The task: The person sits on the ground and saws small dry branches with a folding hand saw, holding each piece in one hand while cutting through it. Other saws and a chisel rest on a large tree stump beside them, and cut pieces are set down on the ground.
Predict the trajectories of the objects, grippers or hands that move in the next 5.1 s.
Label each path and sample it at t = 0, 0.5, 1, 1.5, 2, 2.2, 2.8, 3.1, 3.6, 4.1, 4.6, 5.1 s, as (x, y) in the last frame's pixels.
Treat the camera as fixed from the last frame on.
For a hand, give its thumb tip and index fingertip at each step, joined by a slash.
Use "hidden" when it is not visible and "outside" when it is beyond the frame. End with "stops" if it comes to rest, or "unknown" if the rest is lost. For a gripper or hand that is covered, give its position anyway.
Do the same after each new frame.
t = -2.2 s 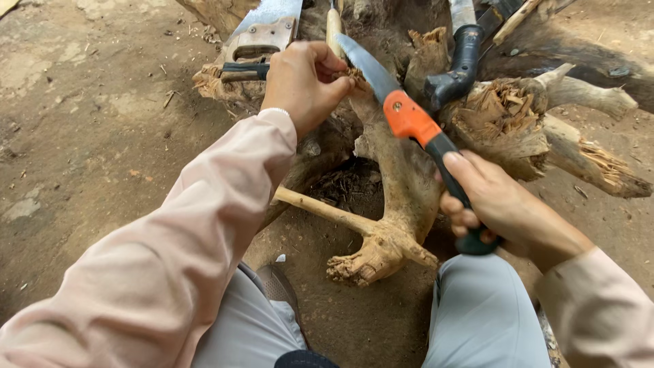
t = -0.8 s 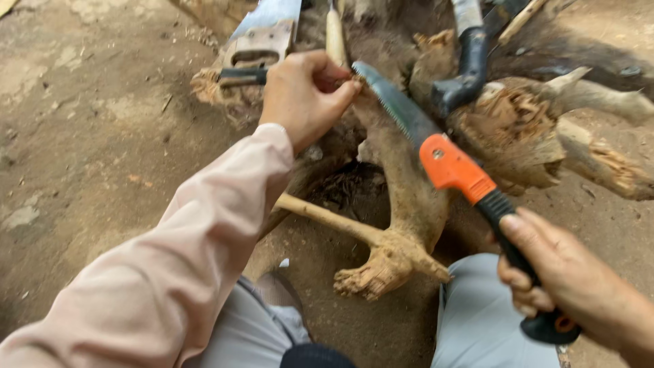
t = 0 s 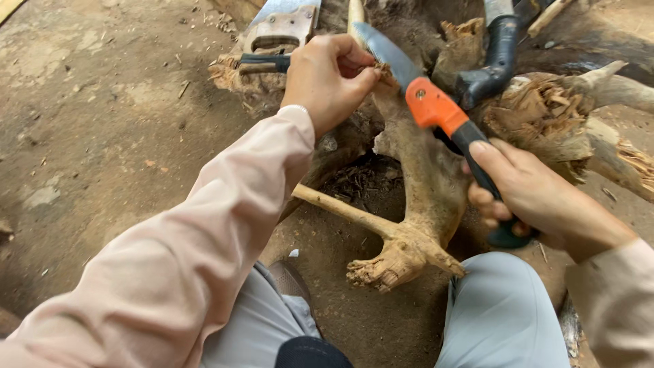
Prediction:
orange and black folding saw: (439, 109) (437, 107) (438, 110) (436, 106) (446, 120) (459, 137) (482, 177) (440, 129) (431, 109) (428, 112) (429, 115) (436, 132)
left hand: (371, 69)/(364, 62) (373, 71)/(365, 62) (373, 70)/(366, 63) (372, 72)/(365, 65) (369, 70)/(364, 63) (369, 72)/(364, 66) (371, 71)/(366, 66) (368, 71)/(364, 66) (370, 73)/(364, 66) (377, 81)/(368, 64) stops
right hand: (488, 153)/(483, 179) (485, 148)/(480, 174) (484, 153)/(477, 176) (483, 152)/(480, 176) (486, 164)/(482, 189) (506, 185)/(501, 210) (522, 228)/(508, 246) (476, 184)/(471, 204) (463, 151)/(462, 173) (453, 161)/(450, 184) (451, 160)/(448, 181) (465, 187)/(461, 211)

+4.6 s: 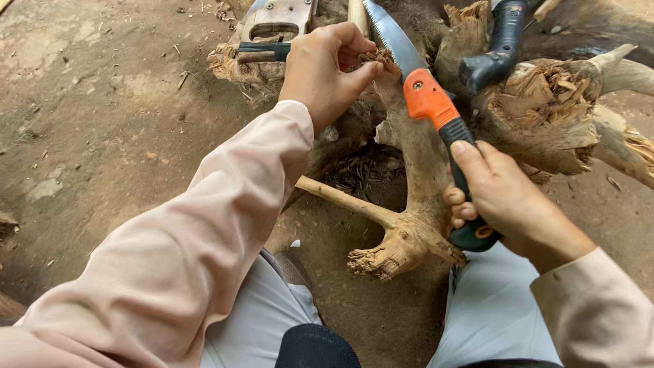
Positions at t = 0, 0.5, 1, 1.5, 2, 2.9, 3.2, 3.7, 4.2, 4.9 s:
orange and black folding saw: (433, 102) (441, 120) (441, 104) (453, 106) (444, 100) (498, 148) (459, 119) (446, 104) (440, 100) (471, 147)
right hand: (456, 149)/(452, 170) (470, 176)/(465, 201) (482, 154)/(476, 180) (499, 150)/(496, 177) (484, 143)/(484, 171) (543, 195)/(526, 216) (504, 173)/(502, 194) (492, 155)/(492, 176) (477, 151)/(475, 173) (520, 209)/(514, 228)

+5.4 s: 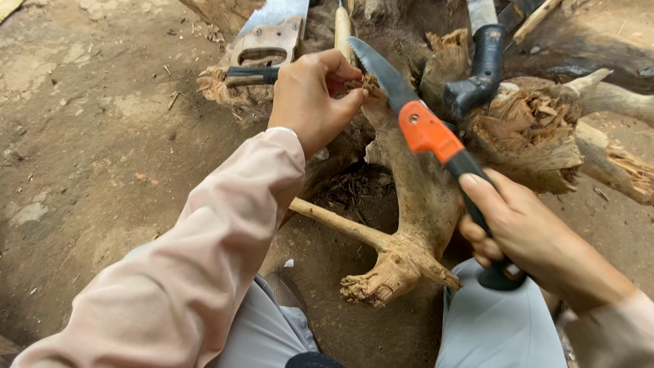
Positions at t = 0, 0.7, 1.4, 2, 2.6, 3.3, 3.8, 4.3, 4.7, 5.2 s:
orange and black folding saw: (431, 135) (479, 195) (455, 186) (457, 184) (443, 145) (427, 161) (408, 132) (405, 124) (433, 179) (440, 194)
left hand: (362, 90)/(355, 75) (362, 88)/(355, 75) (357, 99)/(346, 86) (350, 97)/(343, 84) (343, 90)/(336, 77) (349, 93)/(338, 77) (351, 87)/(339, 76) (350, 91)/(338, 79) (350, 86)/(337, 87) (345, 79)/(334, 85)
right hand: (476, 191)/(475, 210) (527, 260)/(517, 275) (489, 241)/(496, 254) (494, 244)/(499, 269) (475, 187)/(472, 211) (461, 207)/(461, 237) (437, 174)/(430, 193) (427, 164)/(424, 184) (460, 224)/(452, 247) (463, 241)/(460, 256)

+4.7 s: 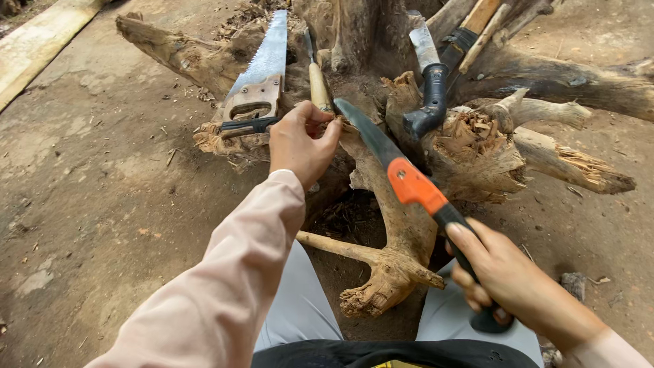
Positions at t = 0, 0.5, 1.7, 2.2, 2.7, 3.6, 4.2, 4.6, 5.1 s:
orange and black folding saw: (418, 189) (426, 201) (430, 183) (438, 188) (439, 190) (403, 159) (455, 185) (410, 154) (448, 185)
right hand: (448, 224)/(445, 246) (452, 237)/(453, 252) (468, 220)/(470, 241) (477, 228)/(484, 251) (479, 227)/(483, 252) (439, 197)/(442, 215) (490, 217)/(506, 243) (451, 180)/(463, 206) (509, 229)/(517, 249)

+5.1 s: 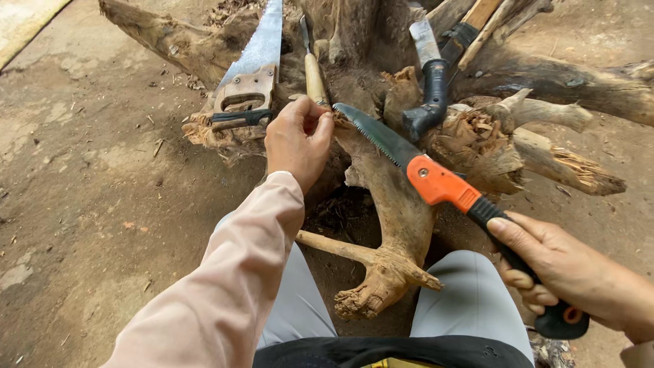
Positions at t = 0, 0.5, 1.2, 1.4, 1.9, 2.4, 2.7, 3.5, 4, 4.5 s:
orange and black folding saw: (445, 185) (399, 156) (402, 148) (451, 184) (453, 180) (413, 159) (416, 159) (401, 144) (392, 139) (419, 154)
right hand: (503, 230)/(509, 249) (432, 189)/(436, 214) (451, 177)/(456, 199) (496, 215)/(504, 243) (496, 212)/(506, 239) (455, 195)/(463, 221) (454, 185)/(463, 216) (444, 173)/(455, 199) (430, 169)/(439, 191) (472, 186)/(475, 211)

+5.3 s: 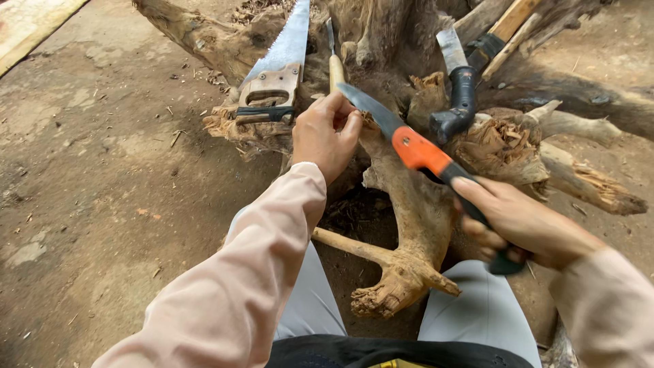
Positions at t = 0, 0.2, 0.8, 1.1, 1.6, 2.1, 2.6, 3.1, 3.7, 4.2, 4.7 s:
orange and black folding saw: (422, 152) (481, 197) (506, 223) (511, 250) (293, 121) (243, 70) (261, 49) (272, 59) (268, 59) stops
left hand: (357, 113)/(349, 112) (356, 114)/(348, 113) (356, 114)/(349, 114) (332, 134)/(327, 126) (286, 185)/(319, 202) (268, 135)/(262, 133) (265, 89)/(248, 89) (277, 97)/(258, 88) (275, 105)/(249, 91) (273, 109)/(245, 79) (263, 195)/(259, 202)
right hand: (470, 186)/(477, 216) (526, 237)/(534, 263) (567, 272)/(568, 295) (587, 315)/(569, 325) (330, 181)/(327, 182) (323, 224)/(308, 198) (410, 217)/(391, 199) (423, 193)/(401, 178) (464, 173)/(443, 165) (484, 89)/(502, 84) (456, 80)/(466, 91)

